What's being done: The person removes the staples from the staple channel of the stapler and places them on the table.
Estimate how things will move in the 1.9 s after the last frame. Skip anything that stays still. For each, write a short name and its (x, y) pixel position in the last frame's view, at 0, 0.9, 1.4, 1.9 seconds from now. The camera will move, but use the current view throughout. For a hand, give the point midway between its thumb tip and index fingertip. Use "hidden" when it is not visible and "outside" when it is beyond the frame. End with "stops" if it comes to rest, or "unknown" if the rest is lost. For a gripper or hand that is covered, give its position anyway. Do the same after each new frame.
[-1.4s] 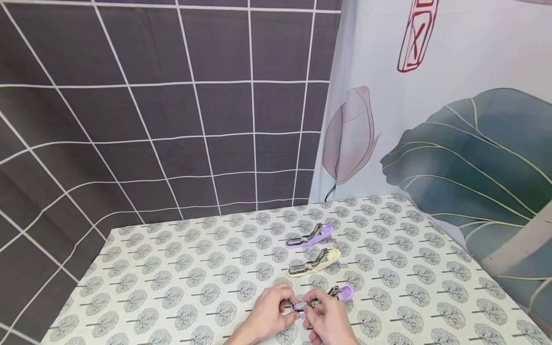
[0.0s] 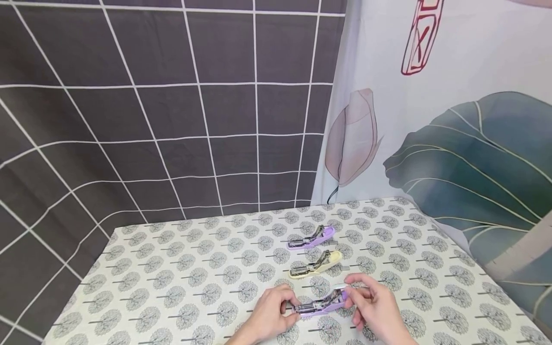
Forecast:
silver strip of staples: (342, 287) (362, 291) (361, 302) (360, 304)
right hand: (349, 287) (370, 294) (369, 305) (367, 310)

